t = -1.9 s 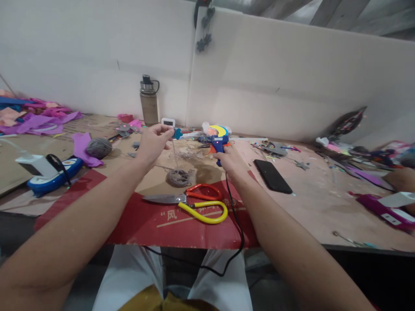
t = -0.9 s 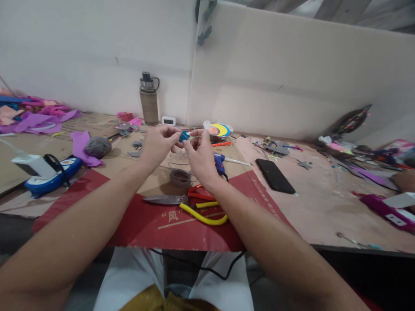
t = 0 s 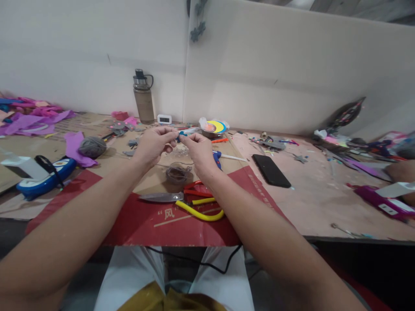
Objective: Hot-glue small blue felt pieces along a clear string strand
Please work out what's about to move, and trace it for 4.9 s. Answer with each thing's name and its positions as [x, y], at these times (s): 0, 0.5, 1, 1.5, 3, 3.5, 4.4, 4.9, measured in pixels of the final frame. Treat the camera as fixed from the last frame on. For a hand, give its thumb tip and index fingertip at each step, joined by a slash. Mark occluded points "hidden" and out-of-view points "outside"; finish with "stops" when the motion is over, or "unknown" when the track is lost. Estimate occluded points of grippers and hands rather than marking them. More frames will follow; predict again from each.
blue hot glue gun: [216, 158] [216, 158] [216, 158] [216, 158] [216, 158] [208, 153] [193, 132] [191, 133]
small blue felt star on a string: [180, 136] [181, 137] [179, 140] [182, 139] [156, 125] [161, 124] [166, 128] [167, 128]
left hand: [181, 134]/[178, 137] [180, 133]/[178, 139] [181, 135]/[177, 142] [183, 135]/[181, 138] [152, 124]/[154, 123] [157, 123]/[157, 124] [164, 123]/[163, 128] [167, 126]/[165, 127]
right hand: [180, 134]/[187, 143] [181, 135]/[182, 138] [180, 138]/[180, 140] [185, 135]/[184, 140] [145, 197]/[152, 189] [207, 160]/[212, 163] [190, 146]/[188, 141] [189, 148]/[187, 141]

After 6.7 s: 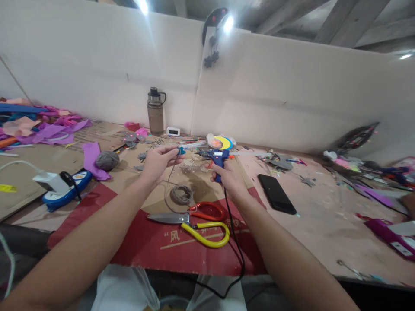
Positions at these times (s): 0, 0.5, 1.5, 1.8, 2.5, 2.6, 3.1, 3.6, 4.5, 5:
blue hot glue gun: [217, 157] [213, 170] [222, 175] stops
small blue felt star on a string: [182, 150] [181, 152] [183, 157] [184, 158] [187, 160] [186, 162] [185, 162] [184, 162] [185, 164] [178, 155]
left hand: [179, 150]/[179, 148] [180, 149]/[180, 150] [182, 153]/[182, 154] [184, 154]/[183, 155] [187, 156]/[188, 156] [187, 157]/[187, 157] [185, 155]/[186, 158] [185, 158]/[183, 161] [185, 159]/[185, 161] [178, 151]/[177, 153]
right hand: [211, 164]/[212, 163] [215, 160]/[217, 165] [188, 153]/[187, 155] [188, 153]/[187, 154] [190, 155]/[190, 158] [190, 156]/[189, 159] [189, 157]/[189, 160] [187, 157]/[187, 156] [189, 158]/[190, 162] [186, 162]/[185, 163]

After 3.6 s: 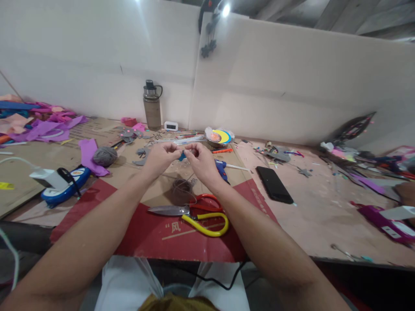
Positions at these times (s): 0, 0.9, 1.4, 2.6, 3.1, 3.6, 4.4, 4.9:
blue hot glue gun: [220, 168] [220, 168] [220, 168] [215, 165] [223, 147] [216, 147] [201, 149] [201, 149]
small blue felt star on a string: [182, 155] [183, 157] [176, 148] [157, 135] [173, 142] [174, 143] stops
left hand: [183, 151]/[181, 155] [183, 153]/[183, 154] [175, 144]/[175, 146] [155, 131]/[154, 134] [171, 137]/[170, 140] [172, 139]/[171, 140] [176, 140]/[172, 142] [177, 140]/[173, 143]
right hand: [186, 150]/[185, 150] [187, 151]/[188, 155] [185, 155]/[183, 157] [211, 163]/[215, 170] [217, 160]/[217, 152] unknown

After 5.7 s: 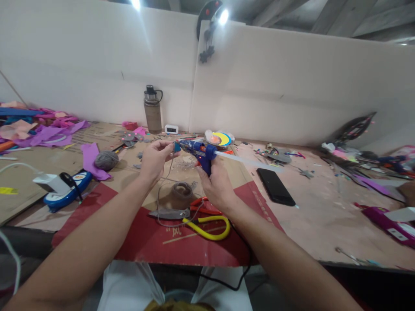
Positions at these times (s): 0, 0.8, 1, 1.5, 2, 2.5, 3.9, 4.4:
blue hot glue gun: [202, 153] [203, 153] [202, 153] [203, 153] [210, 149] [215, 167] [223, 171] [223, 171]
small blue felt star on a string: [177, 148] [177, 148] [177, 147] [176, 147] [176, 146] [179, 147] [185, 152] [185, 153]
left hand: [176, 142]/[173, 146] [177, 142]/[173, 146] [176, 142]/[172, 146] [177, 142]/[173, 146] [174, 142]/[171, 146] [176, 148]/[176, 149] [184, 150]/[184, 150] [185, 151]/[185, 151]
right hand: [199, 166]/[199, 154] [199, 166]/[199, 153] [199, 167]/[199, 154] [199, 166]/[200, 155] [204, 162]/[205, 155] [217, 166]/[222, 170] [188, 150]/[188, 153] [188, 150]/[189, 154]

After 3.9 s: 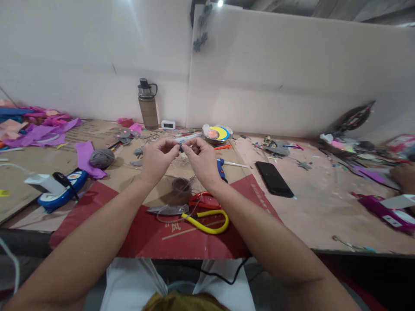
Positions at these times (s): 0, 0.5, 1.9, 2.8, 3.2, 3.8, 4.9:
small blue felt star on a string: [181, 148] [181, 148] [182, 151] [182, 155] [181, 149] [175, 141] [138, 128]
left hand: [180, 146]/[180, 145] [181, 146]/[181, 147] [184, 149]/[183, 150] [184, 150]/[183, 153] [181, 146]/[179, 148] [172, 138]/[168, 141] [136, 130]/[133, 128]
right hand: [184, 145]/[184, 149] [184, 145]/[186, 149] [185, 146]/[187, 144] [184, 150]/[185, 150] [185, 149]/[186, 154] [179, 161]/[176, 164] [212, 160]/[203, 169]

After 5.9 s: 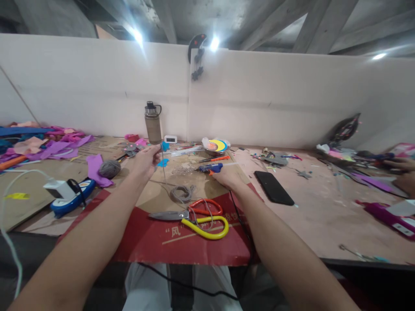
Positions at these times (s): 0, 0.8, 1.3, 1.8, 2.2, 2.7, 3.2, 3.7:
blue hot glue gun: [214, 169] [209, 146] [205, 150] [201, 154] stops
small blue felt star on a string: [165, 146] [177, 153] stops
left hand: [161, 145]/[158, 148] [175, 151]/[173, 153] [173, 150]/[174, 153] [172, 149]/[172, 151] [174, 150]/[173, 151] stops
right hand: [213, 172]/[212, 172] [200, 159]/[202, 149] unknown

